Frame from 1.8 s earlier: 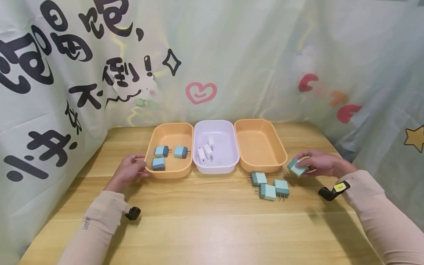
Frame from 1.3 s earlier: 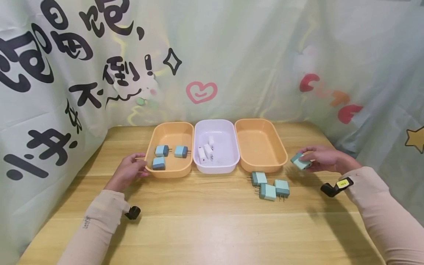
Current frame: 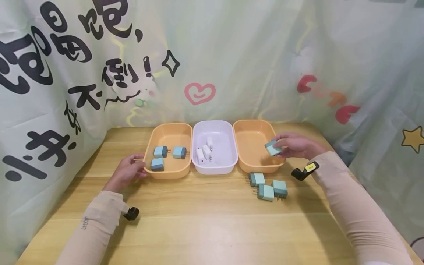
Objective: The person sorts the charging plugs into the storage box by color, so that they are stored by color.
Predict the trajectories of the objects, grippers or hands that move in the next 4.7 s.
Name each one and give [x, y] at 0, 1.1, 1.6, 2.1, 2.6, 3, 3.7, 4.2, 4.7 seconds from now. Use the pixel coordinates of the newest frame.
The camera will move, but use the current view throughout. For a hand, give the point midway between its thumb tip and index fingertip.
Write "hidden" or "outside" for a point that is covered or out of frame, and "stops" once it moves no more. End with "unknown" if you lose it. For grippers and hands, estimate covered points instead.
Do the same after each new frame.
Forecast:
green charging plug: [273, 148] [255, 147] [249, 148] [245, 152] stops
right hand: [276, 145] [257, 143] [252, 143] [249, 142] [252, 140] [258, 139] [267, 140] [276, 147] [283, 157]

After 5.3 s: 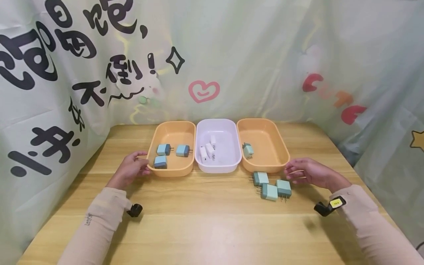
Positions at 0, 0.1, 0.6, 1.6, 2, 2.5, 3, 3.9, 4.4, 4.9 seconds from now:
green charging plug: [284, 188] [284, 188] [284, 188] [284, 189] [284, 189] [286, 183] [287, 180] [279, 157] [270, 150] [263, 146]
right hand: [292, 168] [292, 169] [288, 180] [289, 190] [288, 189] [289, 180] [290, 177] [282, 155] [274, 147] [267, 142]

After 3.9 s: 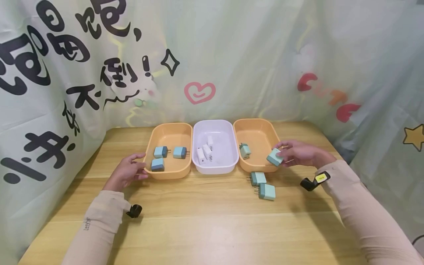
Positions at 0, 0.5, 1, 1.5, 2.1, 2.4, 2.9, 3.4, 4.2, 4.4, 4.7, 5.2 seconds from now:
green charging plug: [276, 157] [267, 150] [260, 146] [257, 145] [256, 146] [255, 150] stops
right hand: [279, 155] [270, 147] [264, 141] [261, 141] [261, 142] [263, 141] [268, 136] [271, 138] [277, 154] [278, 157] [278, 166] [273, 179]

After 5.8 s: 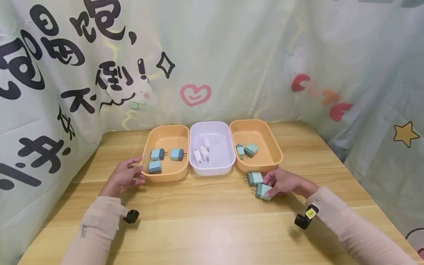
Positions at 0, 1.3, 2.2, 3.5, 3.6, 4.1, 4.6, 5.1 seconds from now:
green charging plug: [264, 191] [265, 184] [257, 160] [248, 141] [248, 140] [246, 138] [245, 137] [239, 140]
right hand: [269, 191] [266, 181] [259, 157] [251, 138] [251, 138] [251, 134] [251, 134] [255, 132]

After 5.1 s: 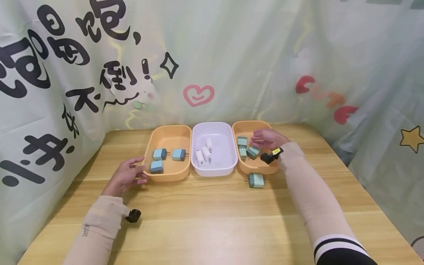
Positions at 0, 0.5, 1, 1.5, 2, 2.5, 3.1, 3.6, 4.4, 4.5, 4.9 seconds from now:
green charging plug: [256, 180] [256, 180] [256, 180] [256, 180] [256, 180] [256, 180] [255, 189] stops
right hand: [258, 134] [263, 132] [265, 136] [266, 145] [267, 158] [265, 171] [261, 177] [260, 186] [260, 192] [259, 191] [258, 185]

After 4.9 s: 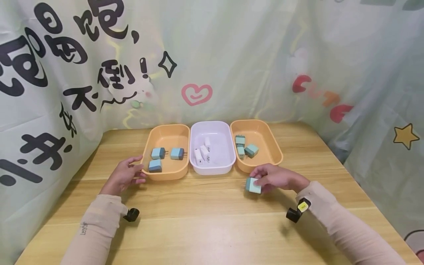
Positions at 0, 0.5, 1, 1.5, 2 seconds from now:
green charging plug: [254, 185] [253, 172] [251, 156] [251, 148] hidden
right hand: [256, 183] [256, 169] [255, 153] [255, 143] unknown

